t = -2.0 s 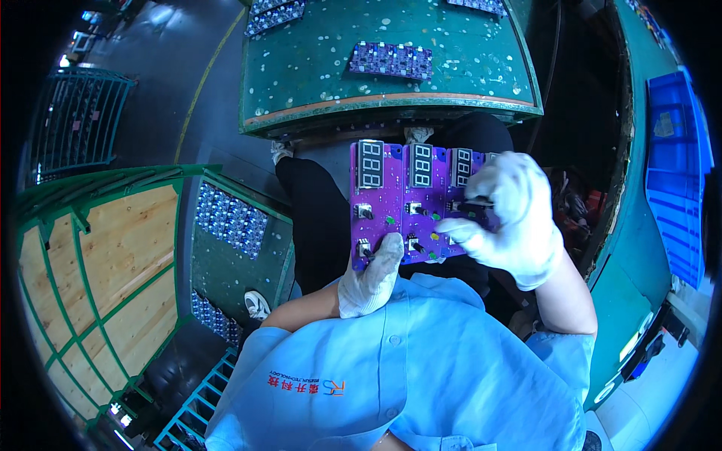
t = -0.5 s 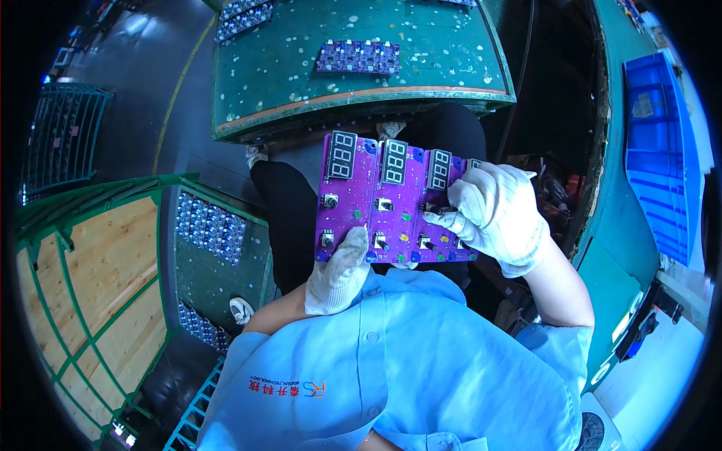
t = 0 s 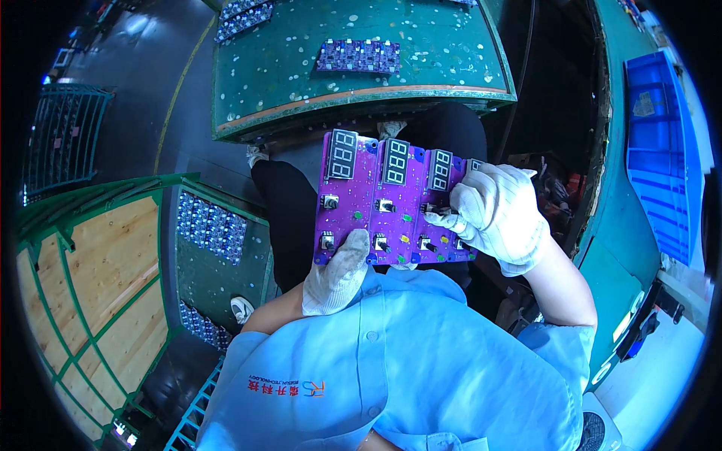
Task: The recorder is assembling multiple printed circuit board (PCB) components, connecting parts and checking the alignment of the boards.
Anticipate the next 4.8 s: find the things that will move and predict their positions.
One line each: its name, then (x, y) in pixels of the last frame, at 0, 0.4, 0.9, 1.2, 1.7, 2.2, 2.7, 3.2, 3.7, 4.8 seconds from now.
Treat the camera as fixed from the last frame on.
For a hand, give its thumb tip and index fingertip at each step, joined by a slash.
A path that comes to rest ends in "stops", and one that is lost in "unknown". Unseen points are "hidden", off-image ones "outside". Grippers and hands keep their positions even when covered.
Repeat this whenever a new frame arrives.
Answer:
purple circuit board panel with four digit displays: (402, 203) (402, 203) (401, 208) (399, 207) (401, 203) (389, 200) (380, 200) (382, 200) (399, 199) (370, 190)
flat metal tweezers: (482, 196) (485, 195) (486, 196) (485, 196) (483, 191) (403, 210) (409, 198) (418, 187) (442, 189) (497, 184)
left hand: (379, 242)/(405, 218) (381, 248)/(400, 220) (379, 260)/(392, 239) (380, 262)/(392, 246) (357, 262)/(366, 247) (376, 245)/(390, 222) (388, 249)/(398, 244) (388, 254)/(398, 241) (371, 233)/(383, 217) (307, 247)/(301, 236)
right hand: (447, 215)/(465, 197) (446, 219)/(468, 200) (443, 220)/(467, 196) (451, 216)/(468, 203) (439, 211)/(470, 199) (385, 225)/(409, 197) (378, 224)/(384, 194) (396, 212)/(395, 191) (413, 202)/(439, 175) (457, 200)/(475, 184)

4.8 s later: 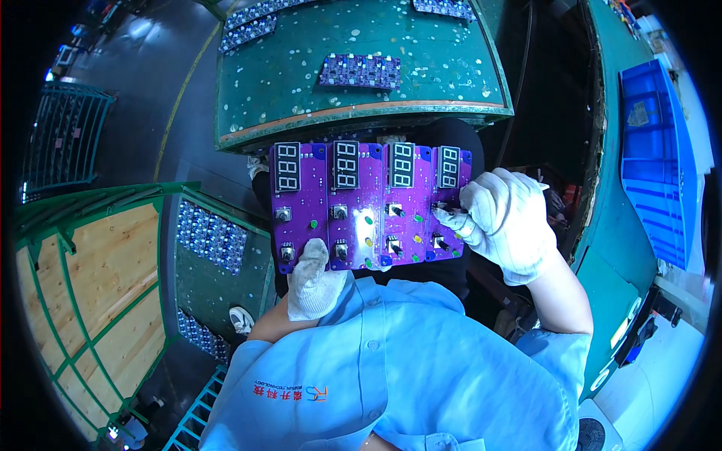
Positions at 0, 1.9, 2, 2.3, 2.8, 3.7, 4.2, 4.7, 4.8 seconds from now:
purple circuit board panel with four digit displays: (372, 204) (373, 213) (374, 213) (378, 213) (382, 208) (364, 202) (351, 190) (329, 194) (331, 196)
flat metal tweezers: (494, 198) (510, 196) (510, 197) (509, 191) (512, 193) (492, 220) (499, 211) (443, 200) (435, 190)
left hand: (311, 259)/(306, 249) (325, 221)/(328, 207) (326, 220)/(329, 206) (331, 215)/(337, 200) (324, 242)/(333, 225) (297, 248)/(300, 233) (326, 238)/(322, 227) (305, 244)/(295, 207) (305, 244)/(295, 208)
right hand: (455, 214)/(473, 199) (478, 206)/(488, 199) (477, 206)/(487, 199) (477, 208)/(486, 204) (475, 223)/(484, 223) (458, 234)/(500, 212) (492, 213)/(494, 205) (413, 204)/(437, 199) (404, 194)/(430, 193)

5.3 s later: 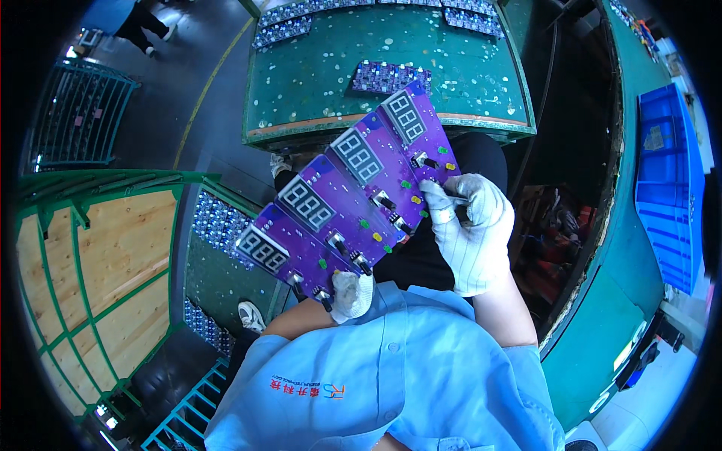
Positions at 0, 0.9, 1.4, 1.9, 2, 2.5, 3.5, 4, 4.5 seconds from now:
purple circuit board panel with four digit displays: (355, 196) (348, 193) (341, 195) (349, 190) (345, 179) (378, 180) (329, 180) (334, 195) (336, 194)
flat metal tweezers: (457, 200) (455, 195) (441, 196) (484, 202) (477, 206) (457, 205) (449, 195) (435, 191) (424, 184)
left hand: (351, 244)/(345, 215) (353, 256)/(348, 231) (327, 260)/(327, 229) (328, 249)/(337, 225) (353, 245)/(367, 232) (362, 237)/(364, 224) (319, 240)/(331, 221) (346, 257)/(325, 228) (351, 256)/(346, 234)
right hand: (424, 192)/(455, 194) (426, 195)/(458, 190) (421, 189)/(449, 195) (461, 202)/(485, 195) (443, 203)/(475, 195) (433, 194)/(449, 200) (418, 195)/(447, 184) (414, 190)/(437, 183) (412, 187)/(431, 180)

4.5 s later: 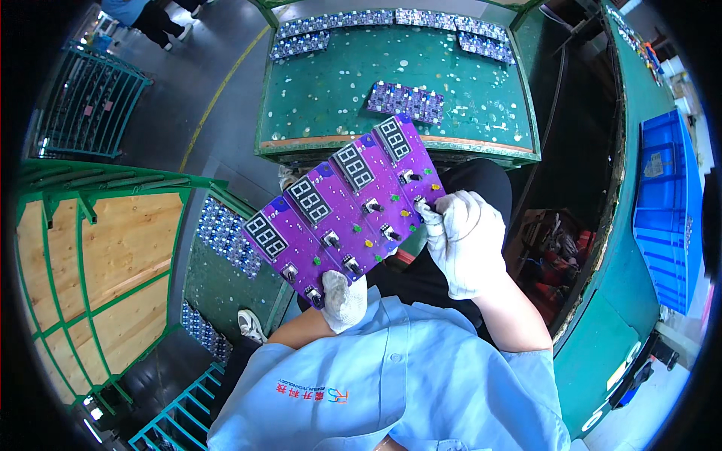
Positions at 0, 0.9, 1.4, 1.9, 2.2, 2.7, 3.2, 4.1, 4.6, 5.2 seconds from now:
flat metal tweezers: (438, 211) (462, 232) (461, 217) (454, 231) (423, 217) (405, 211) (402, 203) (474, 213) (433, 209) (427, 210)
left hand: (359, 273)/(356, 251) (335, 251)/(311, 219) (323, 247)/(316, 226) (335, 244)/(332, 221) (351, 240)/(347, 215) (358, 236)/(356, 209) (366, 242)/(366, 212) (311, 251)/(309, 209) (315, 262)/(316, 219) (323, 256)/(318, 216)
right hand: (426, 214)/(444, 208) (470, 234)/(468, 211) (463, 219)/(465, 217) (451, 235)/(449, 228) (405, 227)/(422, 218) (390, 214)/(407, 211) (395, 205)/(408, 208) (483, 205)/(476, 197) (432, 214)/(424, 195) (436, 209)/(428, 194)

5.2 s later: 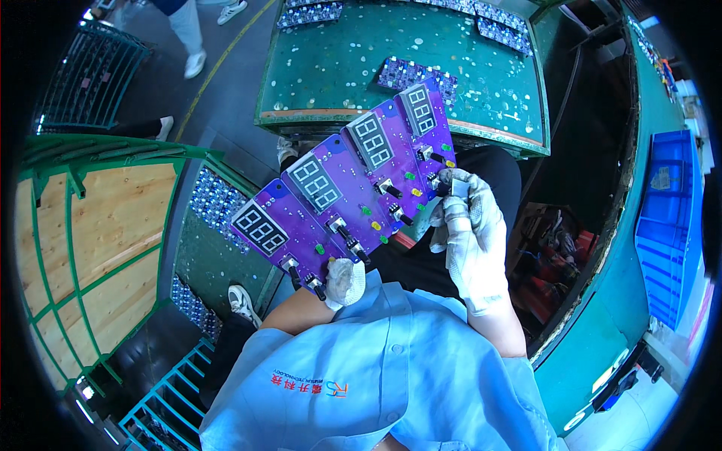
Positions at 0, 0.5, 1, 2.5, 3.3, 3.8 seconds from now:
purple circuit board panel with four digit displays: (352, 188) (351, 185) (371, 165) (365, 172) (231, 231) (227, 269)
flat metal tweezers: (444, 194) (440, 191) (478, 236) (423, 234) (294, 259) (300, 245)
left hand: (325, 236)/(322, 191) (331, 233)/(321, 191) (301, 178)/(331, 152) (254, 238)/(315, 175) (225, 264)/(216, 238) (240, 282)/(232, 275)
right hand: (455, 193)/(445, 176) (439, 198)/(436, 169) (522, 189)/(504, 164) (473, 171)/(453, 151) (270, 203)/(278, 183) (273, 198)/(279, 201)

